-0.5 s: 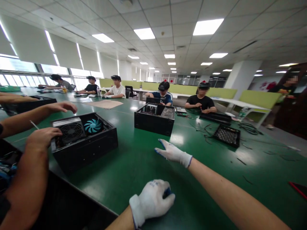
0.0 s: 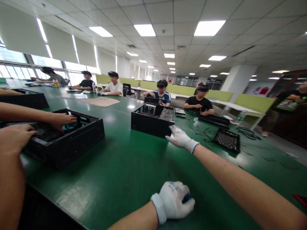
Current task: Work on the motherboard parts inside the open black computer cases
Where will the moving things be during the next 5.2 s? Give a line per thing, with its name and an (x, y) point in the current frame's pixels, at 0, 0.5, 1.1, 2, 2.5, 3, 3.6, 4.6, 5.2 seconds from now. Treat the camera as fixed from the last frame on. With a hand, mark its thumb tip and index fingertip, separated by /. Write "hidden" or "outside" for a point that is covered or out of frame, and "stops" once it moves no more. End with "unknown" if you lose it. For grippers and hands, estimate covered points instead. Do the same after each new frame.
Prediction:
black computer case with blue motherboard: (153, 121) (153, 120) (157, 131) (197, 183) (218, 224) outside outside outside outside
square black CPU cooler: hidden hidden hidden (192, 186) (192, 186) (192, 186) (177, 179) (189, 158) (190, 158)
left hand: (196, 204)/(186, 199) (196, 209)/(187, 201) (193, 201)/(185, 196) (177, 204)/(169, 199) outside outside outside outside (206, 225)/(197, 216)
right hand: (166, 137)/(170, 127) (162, 125)/(164, 121) (168, 138)/(170, 135) outside/(248, 229) unknown

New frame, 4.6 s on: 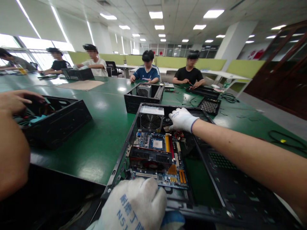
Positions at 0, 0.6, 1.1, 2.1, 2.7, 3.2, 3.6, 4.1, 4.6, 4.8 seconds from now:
black computer case with blue motherboard: (175, 163) (179, 163) (178, 163) (175, 164) (176, 165) (176, 165) (176, 165) (177, 164) (180, 159) (172, 157)
left hand: (174, 216)/(156, 202) (164, 155)/(161, 153) (162, 145)/(162, 141) (159, 147)/(158, 141) (159, 147)/(159, 142) (158, 148)/(159, 141) (156, 149)/(158, 140) (164, 143)/(163, 134) (169, 155)/(168, 148) (163, 186)/(166, 175)
right hand: (167, 128)/(172, 119) (191, 130)/(188, 120) (198, 129)/(193, 120) (198, 136)/(190, 125) (199, 136)/(190, 126) (198, 136)/(190, 127) (198, 137)/(190, 127) (199, 132)/(194, 122) (228, 142)/(216, 134) (215, 141)/(207, 136)

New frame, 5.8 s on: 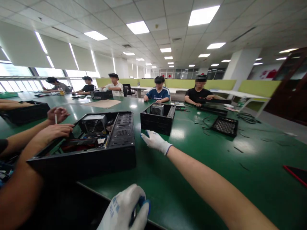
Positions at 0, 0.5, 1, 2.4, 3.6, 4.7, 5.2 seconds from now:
black computer case with dark motherboard: (158, 118) (157, 118) (158, 118) (193, 176) (204, 179) (204, 178) (206, 178)
round CPU cooler with blue blades: hidden hidden hidden (182, 160) (177, 160) (196, 151) (199, 153)
left hand: (146, 202)/(144, 202) (158, 185)/(157, 186) (159, 184)/(158, 186) (183, 203)/(173, 205) (190, 211)/(179, 214) (186, 206)/(182, 214) (187, 207)/(180, 214)
right hand: (141, 134)/(146, 131) (163, 126)/(167, 121) (163, 121)/(165, 117) outside (187, 172)/(186, 163) (194, 153)/(197, 152) (195, 149)/(201, 148)

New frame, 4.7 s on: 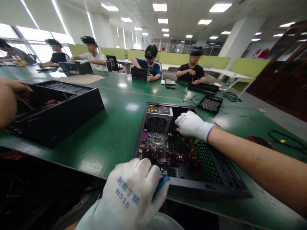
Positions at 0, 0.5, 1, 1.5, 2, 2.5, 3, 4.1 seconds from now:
round CPU cooler with blue blades: (179, 127) (181, 128) (188, 128) (191, 128) stops
left hand: (160, 176)/(155, 183) (161, 176)/(153, 182) (166, 138)/(165, 132) (157, 144)/(161, 135) (158, 143)/(159, 138) stops
right hand: (177, 129)/(181, 127) (178, 124)/(184, 124) (183, 128)/(184, 126) stops

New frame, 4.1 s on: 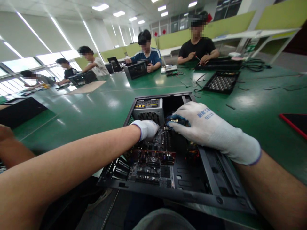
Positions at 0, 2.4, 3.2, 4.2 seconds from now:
black computer case with dark motherboard: (136, 70) (136, 70) (145, 88) (155, 118)
left hand: (152, 140)/(156, 133) (155, 149)/(153, 150) (164, 143)/(160, 142) (138, 141)/(140, 138)
right hand: (168, 124)/(174, 122) (134, 110)/(141, 100) (143, 90)/(143, 85) (148, 128)/(160, 129)

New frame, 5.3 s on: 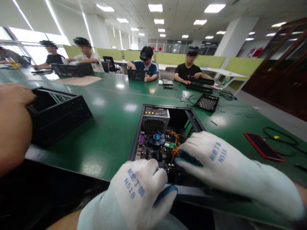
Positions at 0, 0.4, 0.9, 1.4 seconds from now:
right hand: (178, 162)/(185, 158) (172, 144)/(173, 142) (167, 149)/(169, 144) (174, 143)/(174, 142)

